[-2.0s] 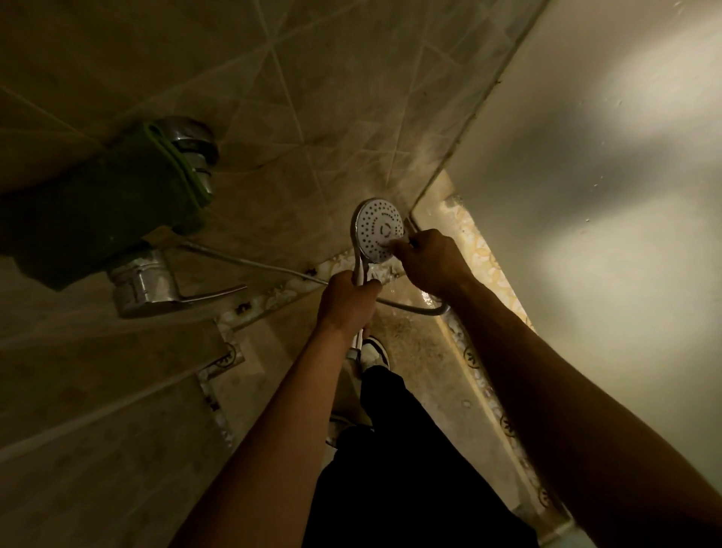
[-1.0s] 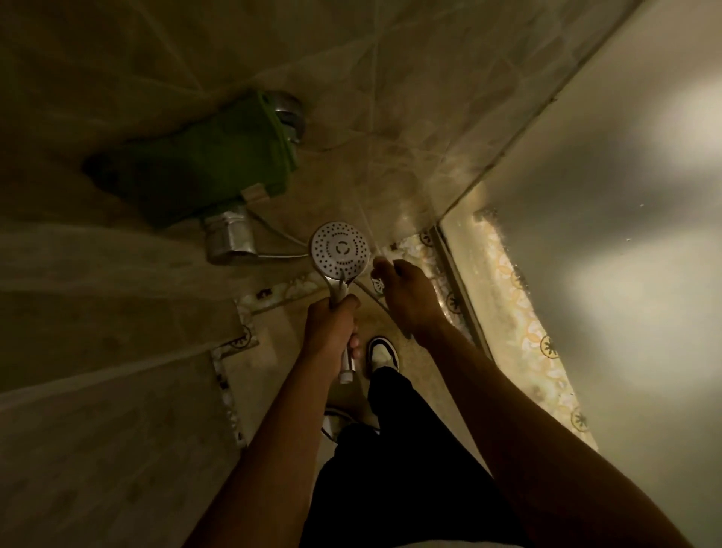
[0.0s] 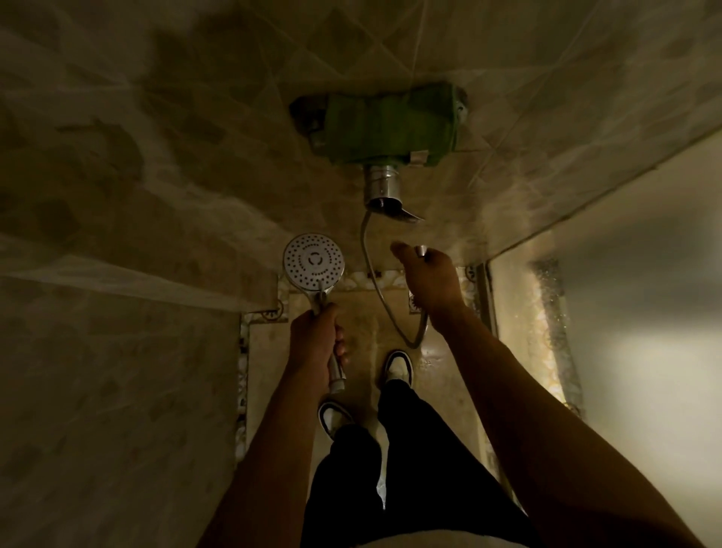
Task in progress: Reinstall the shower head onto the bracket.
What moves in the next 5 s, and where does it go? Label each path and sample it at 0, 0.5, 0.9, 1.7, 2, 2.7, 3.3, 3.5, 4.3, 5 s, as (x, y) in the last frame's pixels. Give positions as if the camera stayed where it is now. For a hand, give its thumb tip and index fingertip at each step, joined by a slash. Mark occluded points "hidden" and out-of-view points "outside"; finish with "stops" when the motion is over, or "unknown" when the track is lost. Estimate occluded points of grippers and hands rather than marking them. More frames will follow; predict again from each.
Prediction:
chrome handheld shower head: (317, 289) (261, 308) (203, 311) (178, 298) (163, 308) (183, 335) (222, 281) (173, 341) (177, 287) (208, 267)
flexible metal shower hose: (391, 319) (360, 278) (332, 442) (374, 384) (399, 400) outside outside outside (427, 400) outside
left hand: (338, 311)/(335, 325) (295, 323)/(288, 342) (251, 323)/(241, 347) (268, 291)/(279, 328) (278, 285)/(287, 336) (249, 298)/(302, 308) (230, 276)/(306, 309) (105, 340)/(284, 378) (188, 263)/(287, 255) (200, 268)/(321, 277)
right hand: (398, 242)/(399, 272) (362, 312)/(361, 332) (325, 371)/(319, 366) (361, 446)/(358, 428) (373, 449)/(375, 475) (385, 440)/(389, 485) (389, 453)/(367, 461) (397, 468)/(360, 480) (388, 455)/(362, 453) (391, 448)/(360, 476)

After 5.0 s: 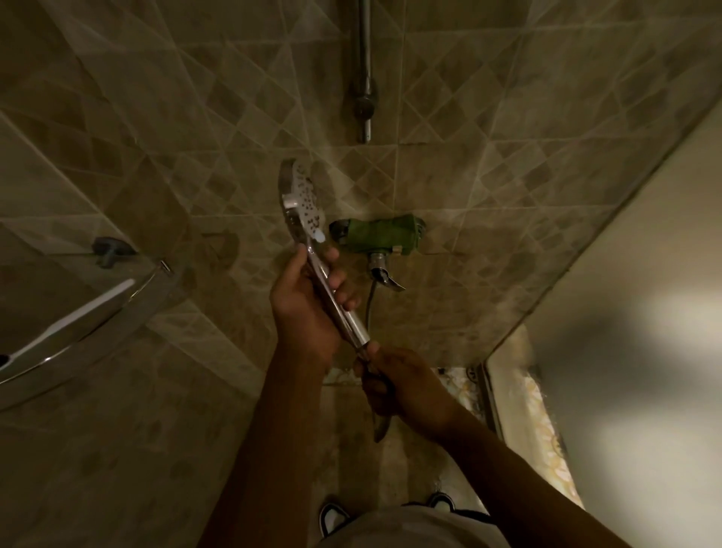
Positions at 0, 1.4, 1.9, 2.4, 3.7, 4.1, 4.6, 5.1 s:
chrome handheld shower head: (311, 249) (297, 257) (316, 233) (293, 243) (302, 253) (310, 235) (296, 251) (301, 259)
flexible metal shower hose: (378, 435) (380, 428) (403, 425) (395, 404) (401, 422) (399, 429) (394, 432) (400, 423)
left hand: (309, 249)/(344, 255) (340, 252)/(339, 273) (338, 241)/(353, 242) (349, 251)/(337, 269) (352, 256)/(342, 268) (359, 251)/(358, 257) (344, 246)/(346, 265) (353, 255)/(336, 274)
right hand: (368, 341)/(354, 370) (366, 337)/(359, 343) (369, 327)/(358, 345) (370, 330)/(362, 346) (374, 328)/(361, 347) (380, 324)/(365, 337) (374, 340)/(362, 363) (367, 345)/(362, 367)

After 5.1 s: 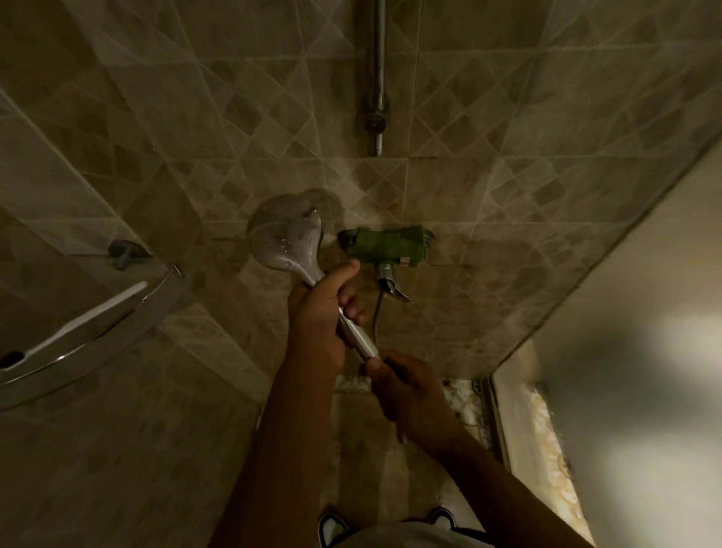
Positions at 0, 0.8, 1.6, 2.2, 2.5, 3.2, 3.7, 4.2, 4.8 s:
chrome handheld shower head: (309, 269) (332, 256) (368, 293) (422, 305) (453, 318) (506, 323) (521, 327) (528, 327) (535, 330)
flexible metal shower hose: (400, 437) (385, 447) (394, 463) (390, 439) (411, 433) (460, 371) (465, 356) (467, 360) (461, 366)
left hand: (360, 267)/(343, 285) (361, 254)/(364, 285) (396, 304)/(406, 310) (403, 326)/(393, 321) (393, 325)/(388, 328) (382, 267)/(399, 277) (379, 267)/(395, 287) stops
right hand: (370, 357)/(365, 378) (360, 346)/(353, 362) (360, 340)/(352, 332) (397, 329)/(404, 350) (429, 343)/(431, 361) (487, 337)/(491, 348) (507, 340)/(510, 350) (515, 342)/(517, 353) (519, 351)/(525, 359)

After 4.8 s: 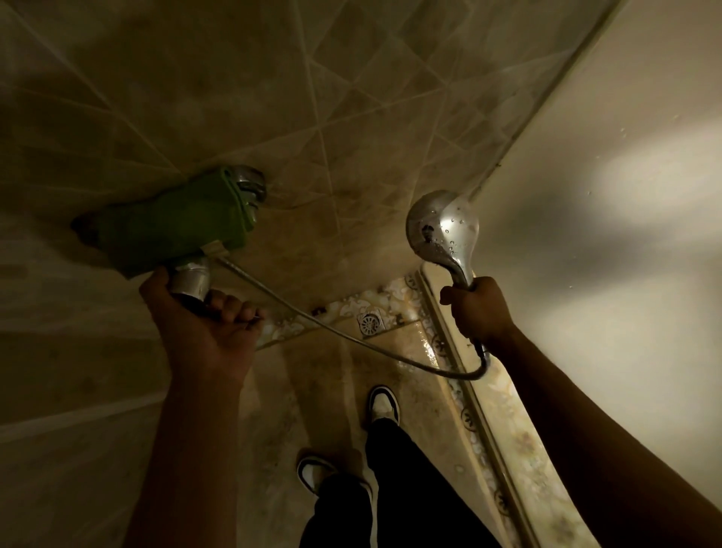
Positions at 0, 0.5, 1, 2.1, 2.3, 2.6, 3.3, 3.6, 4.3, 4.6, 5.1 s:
flexible metal shower hose: (372, 347) (375, 341) (373, 352) outside hidden hidden hidden hidden hidden hidden hidden
chrome faucet lever handle: (206, 310) (217, 302) (216, 301) outside outside hidden hidden hidden hidden hidden hidden
left hand: (165, 271)/(210, 300) (175, 270)/(222, 291) (170, 276)/(220, 284) unknown

